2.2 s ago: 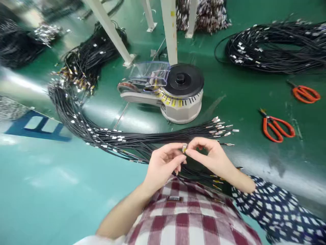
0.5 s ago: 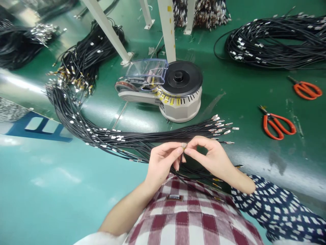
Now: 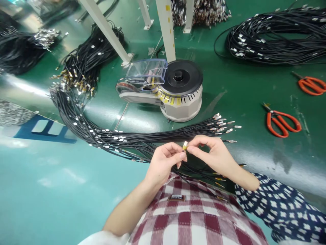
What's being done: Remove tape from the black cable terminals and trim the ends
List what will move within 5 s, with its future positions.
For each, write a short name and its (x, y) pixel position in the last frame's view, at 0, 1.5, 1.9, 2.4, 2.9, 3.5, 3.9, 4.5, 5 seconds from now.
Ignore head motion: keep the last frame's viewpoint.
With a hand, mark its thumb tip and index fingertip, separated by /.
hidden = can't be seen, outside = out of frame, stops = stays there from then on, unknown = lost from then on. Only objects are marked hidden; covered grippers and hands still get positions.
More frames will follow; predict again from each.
black cable with metal connector: (185, 147) (182, 149) (186, 150) (218, 166) stops
black cable with metal connector: (230, 141) (230, 141) (232, 141) (233, 141) (233, 152) (193, 153) (190, 154) (194, 155) (184, 149)
yellow tape piece: hidden hidden hidden hidden hidden hidden (178, 101) (182, 66) (208, 149)
left hand: (188, 152)/(183, 155) (188, 154)/(187, 159) (191, 156)/(187, 156) (203, 176)/(201, 171) (218, 159)/(221, 147) (200, 155)/(195, 155) (197, 157)/(193, 156) (199, 158)/(196, 157) (192, 150)/(191, 153)
right hand: (188, 148)/(189, 153) (182, 150)/(185, 152) (197, 139)/(194, 141) (236, 143)/(235, 141) (232, 145)/(231, 153) (204, 120)/(200, 120) (177, 99)/(180, 109) (190, 68)/(182, 69) (214, 125)/(212, 153)

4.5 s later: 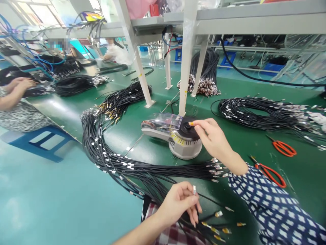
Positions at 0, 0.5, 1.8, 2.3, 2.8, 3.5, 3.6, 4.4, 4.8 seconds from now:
black cable with metal connector: (195, 191) (189, 182) (208, 191) (199, 188) stops
yellow tape piece: (192, 124) (206, 184) (210, 191) (201, 192) (200, 192) (200, 192) (200, 192) (200, 190) (198, 190)
left hand: (199, 196)/(195, 196) (194, 185)/(192, 189) (210, 208)/(208, 191) (204, 199)/(199, 184) (204, 200)/(199, 185) (204, 201)/(200, 186) (204, 201)/(201, 186) (202, 193)/(195, 195) (201, 193)/(195, 198)
right hand: (196, 126)/(191, 125) (210, 166)/(210, 189) (212, 189)/(213, 196) (202, 191)/(203, 196) (202, 190)/(204, 198) (201, 190)/(204, 197) (201, 190)/(204, 197) (201, 187)/(201, 193) (198, 187)/(200, 193)

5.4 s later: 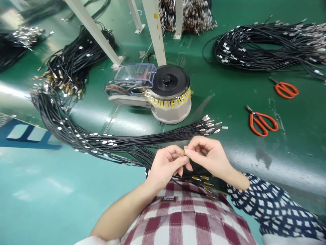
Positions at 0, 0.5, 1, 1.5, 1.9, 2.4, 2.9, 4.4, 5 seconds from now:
black cable with metal connector: (185, 151) (185, 154) (208, 167) (208, 167) (208, 167) (208, 167) (208, 167) hidden hidden
black cable with metal connector: hidden hidden (220, 160) (196, 156) (189, 159) (189, 158) (189, 158) (186, 150) (186, 151)
yellow tape piece: (185, 153) (185, 156) (208, 167) (208, 167) (208, 167) (208, 167) (208, 167) hidden hidden
yellow tape piece: hidden hidden hidden hidden (195, 82) (196, 69) (193, 76) (187, 153) (187, 153)
left hand: (190, 156)/(184, 160) (188, 158)/(189, 163) (210, 186)/(207, 186) (200, 161)/(198, 163) (194, 159)/(189, 161) (193, 159)/(189, 161) (195, 159)/(189, 161) (191, 155)/(187, 146) (192, 155)/(188, 146)
right hand: (185, 151)/(190, 155) (184, 154)/(185, 156) (221, 161)/(221, 159) (200, 149)/(199, 152) (198, 69)/(195, 84) (200, 71)/(199, 77) (193, 78)/(196, 77) (187, 151)/(192, 156) (188, 151)/(192, 154)

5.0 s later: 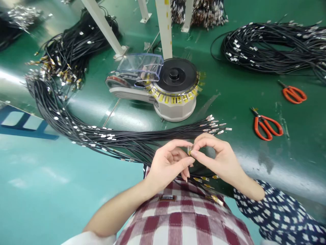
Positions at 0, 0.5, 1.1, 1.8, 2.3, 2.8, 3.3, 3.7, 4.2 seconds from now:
black cable with metal connector: (190, 151) (189, 150) (189, 151) (184, 151) (210, 167) (210, 167) (210, 167) hidden hidden
black cable with metal connector: hidden hidden hidden hidden hidden (210, 147) (186, 151) (185, 149) (185, 148)
yellow tape piece: (190, 153) (190, 151) (189, 152) (184, 152) (209, 167) (209, 167) (209, 167) hidden hidden
left hand: (196, 156)/(191, 146) (196, 159)/(187, 153) (192, 155)/(187, 158) (191, 156)/(188, 161) (209, 182)/(205, 178) (202, 157)/(208, 145) (192, 155)/(188, 149) (189, 154)/(187, 147) (189, 154)/(187, 147)
right hand: (192, 151)/(195, 155) (193, 151)/(195, 155) (189, 149)/(193, 154) (184, 150)/(184, 150) (210, 131)/(206, 130) (220, 147)/(219, 148) (194, 152)/(201, 149) (189, 151)/(196, 149) (187, 149)/(195, 149)

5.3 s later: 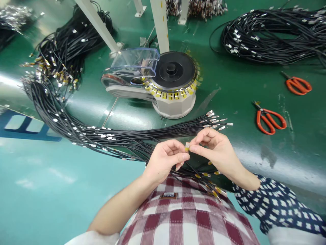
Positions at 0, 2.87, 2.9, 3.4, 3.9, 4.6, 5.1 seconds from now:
black cable with metal connector: (187, 148) (212, 165) stops
black cable with metal connector: hidden (228, 125) (228, 125) (225, 120) (213, 142) (194, 149) (192, 148)
yellow tape piece: (187, 150) (212, 166) stops
left hand: (192, 155)/(184, 154) (179, 141)/(183, 137) (178, 141)/(183, 137) (180, 140)/(185, 140) (211, 158)/(213, 163) (201, 152)/(202, 158) (199, 152)/(197, 159)

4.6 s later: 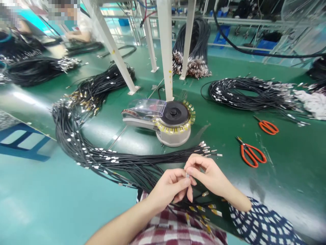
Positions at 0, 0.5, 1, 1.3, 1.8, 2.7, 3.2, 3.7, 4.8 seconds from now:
black cable with metal connector: (187, 176) (186, 175) (186, 175) (186, 175) (186, 176) (179, 170) (180, 173) stops
yellow tape piece: hidden hidden (184, 101) (187, 100) (191, 94) (188, 164) (184, 173) stops
left hand: (192, 177)/(194, 185) (191, 178)/(190, 186) (190, 178)/(190, 185) (190, 178)/(190, 186) (191, 180)/(191, 187) (186, 173)/(182, 165) (187, 177)/(183, 167) (187, 177)/(182, 168) (179, 169)/(184, 168)
right hand: (186, 168)/(188, 175) (190, 98)/(188, 105) (186, 98)/(187, 102) (187, 97)/(188, 103) (192, 99)/(193, 95) (191, 168)/(191, 170) (184, 173)/(185, 174) (184, 174)/(185, 175) (183, 173)/(184, 177)

